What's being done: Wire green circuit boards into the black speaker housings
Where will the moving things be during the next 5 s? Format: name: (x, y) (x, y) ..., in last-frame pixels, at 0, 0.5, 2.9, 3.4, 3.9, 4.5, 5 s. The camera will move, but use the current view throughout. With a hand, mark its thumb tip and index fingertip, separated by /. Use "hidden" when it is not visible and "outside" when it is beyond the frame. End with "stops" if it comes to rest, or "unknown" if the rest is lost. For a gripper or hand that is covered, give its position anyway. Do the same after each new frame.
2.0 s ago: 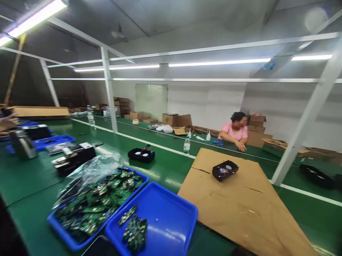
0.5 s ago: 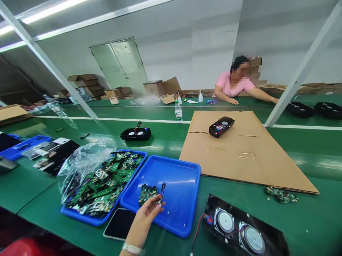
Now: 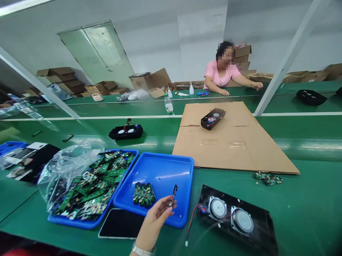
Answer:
green circuit board: (174, 196) (172, 207) hidden (217, 214) (219, 214) (220, 213) (213, 204)

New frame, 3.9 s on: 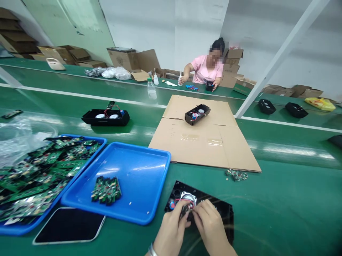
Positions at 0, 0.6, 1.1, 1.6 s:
green circuit board: (186, 211) (187, 211) (183, 201) (186, 202)
left hand: (184, 209)/(188, 205) (190, 211)/(194, 213) (182, 202)/(187, 194) (189, 203)/(187, 195)
right hand: (196, 205)/(193, 212) (194, 203)/(193, 206) (224, 208)/(225, 202) (200, 215)/(196, 204)

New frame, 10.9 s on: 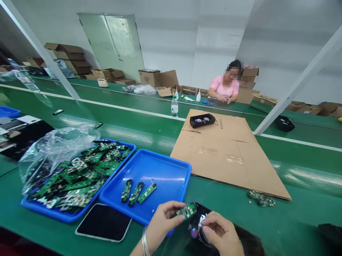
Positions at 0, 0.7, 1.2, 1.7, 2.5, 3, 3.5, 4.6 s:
green circuit board: (185, 212) (189, 220) (195, 227) (196, 228) (197, 231) (196, 234) (192, 250) (220, 238)
left hand: (186, 218)/(185, 207) (187, 217)/(184, 200) (191, 230)/(196, 220) (192, 233)/(197, 220) (194, 236)/(198, 226) (195, 233)/(197, 229) (194, 253)/(183, 251) (230, 243)/(222, 243)
right hand: (219, 230)/(214, 226) (219, 231)/(218, 229) (201, 232)/(196, 233) (201, 233)/(197, 233) (203, 236)/(198, 237) (214, 236)/(208, 236) (219, 218)/(209, 222) (233, 246)/outside

